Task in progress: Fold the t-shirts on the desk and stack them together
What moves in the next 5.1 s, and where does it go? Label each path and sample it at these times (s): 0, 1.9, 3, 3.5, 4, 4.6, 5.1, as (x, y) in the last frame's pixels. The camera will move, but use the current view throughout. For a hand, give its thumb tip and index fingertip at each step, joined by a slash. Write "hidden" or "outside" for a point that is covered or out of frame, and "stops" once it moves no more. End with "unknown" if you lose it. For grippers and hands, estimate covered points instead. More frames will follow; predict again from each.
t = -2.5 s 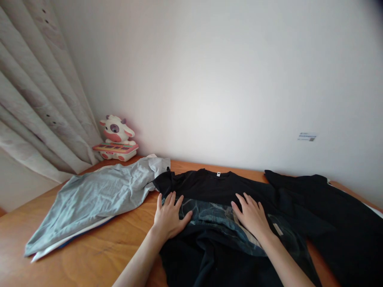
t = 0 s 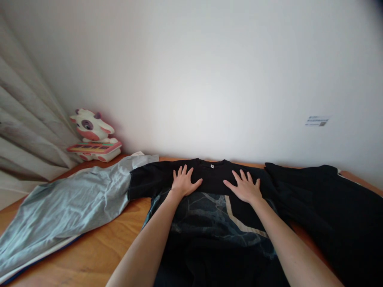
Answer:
black t-shirt with patterned chest band: (212, 223) (226, 285) (220, 276) outside outside (210, 256) (211, 248)
left hand: (200, 179)/(192, 168) outside outside outside outside/(147, 272) (145, 192)/(137, 182) (137, 184)/(123, 183)

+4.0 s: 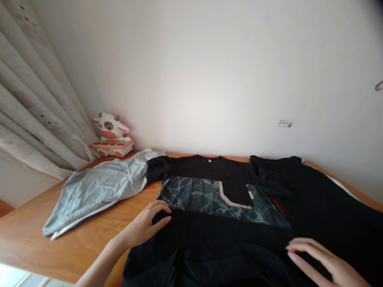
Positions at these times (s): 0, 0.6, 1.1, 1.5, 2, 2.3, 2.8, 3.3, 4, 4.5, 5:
black t-shirt with patterned chest band: (215, 219) (209, 212) (210, 211) (211, 209) (211, 208) (207, 209) (208, 209) (209, 207) (214, 209) (210, 209) (213, 208)
left hand: (169, 218)/(171, 213) (161, 173)/(154, 168) (154, 169)/(143, 169) (158, 158)/(157, 154) (200, 194)/(202, 182) (177, 191)/(184, 174) (169, 184)/(176, 177) (189, 172)/(191, 171) (195, 167)/(193, 162) (199, 174)/(195, 168) (210, 182)/(205, 171)
right hand: (292, 254)/(289, 247) (221, 196)/(220, 199) (204, 187)/(206, 191) (204, 186)/(206, 191) (207, 185)/(208, 175) (205, 176)/(210, 179) (212, 172)/(212, 174) (203, 176)/(202, 175) (192, 183)/(191, 181) (193, 188)/(195, 191) (217, 170)/(216, 172)

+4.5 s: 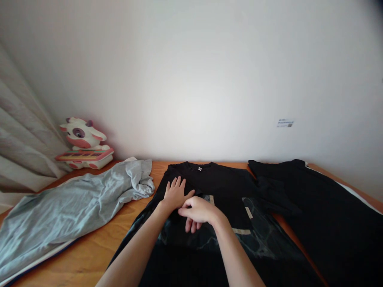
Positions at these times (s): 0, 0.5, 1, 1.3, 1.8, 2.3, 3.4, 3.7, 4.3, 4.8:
left hand: (190, 189)/(185, 180) (203, 199)/(196, 185) unknown
right hand: (180, 212)/(181, 217) (209, 186)/(208, 189) (278, 195)/(296, 201) (275, 197)/(280, 202) (218, 207)/(219, 205) (244, 194)/(242, 192) (245, 217)/(231, 202) (255, 213)/(243, 211) (256, 209)/(243, 205) (220, 179)/(222, 175)

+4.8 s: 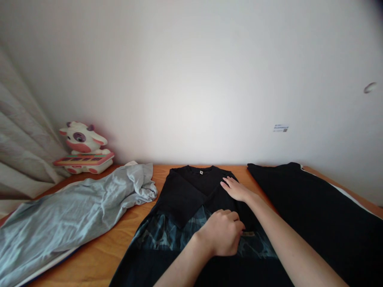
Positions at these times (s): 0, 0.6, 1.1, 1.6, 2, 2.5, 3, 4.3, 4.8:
black t-shirt with patterned chest band: (205, 241) (204, 239) (205, 240) (206, 238) (206, 240) (207, 240) (208, 244) (216, 265) (219, 273)
left hand: (240, 235)/(240, 233) (199, 199)/(199, 191) (205, 207)/(209, 192) (204, 199)/(207, 196) (210, 204)/(208, 196) (220, 219)/(223, 210) (214, 207)/(214, 198) outside outside
right hand: (221, 182)/(223, 177) (206, 196)/(208, 196) (212, 188)/(208, 185) (234, 177)/(238, 181) (233, 177)/(234, 175) (221, 198)/(222, 187) (229, 223)/(226, 208) (264, 278)/(260, 271) unknown

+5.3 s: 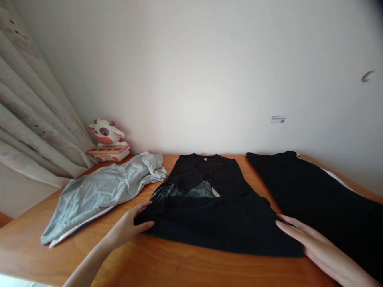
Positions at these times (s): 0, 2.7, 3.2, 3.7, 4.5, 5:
black t-shirt with patterned chest band: (212, 210) (207, 232) (208, 222) (210, 213) (208, 210) (207, 208)
left hand: (155, 219)/(155, 204) (137, 242)/(133, 241) unknown

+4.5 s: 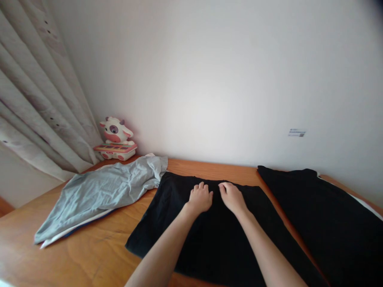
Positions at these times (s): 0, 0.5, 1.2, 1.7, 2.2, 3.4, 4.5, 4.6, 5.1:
black t-shirt with patterned chest band: (214, 227) (213, 225) (213, 226) (214, 227) (214, 227) (214, 227) (214, 233) (213, 237) (213, 255)
left hand: (211, 193)/(208, 187) (189, 191)/(188, 183) (178, 192)/(181, 185) (187, 198)/(187, 189) (189, 200)/(191, 192) (189, 200)/(191, 192) (189, 205)/(191, 195) (188, 209)/(191, 198) (178, 215)/(181, 210)
right hand: (222, 186)/(219, 186) (232, 193)/(238, 186) (239, 199)/(239, 192) (244, 200)/(242, 194) (238, 200)/(237, 196) (238, 201)/(236, 196) (239, 204)/(238, 198) (240, 208)/(239, 201) (246, 227)/(243, 218)

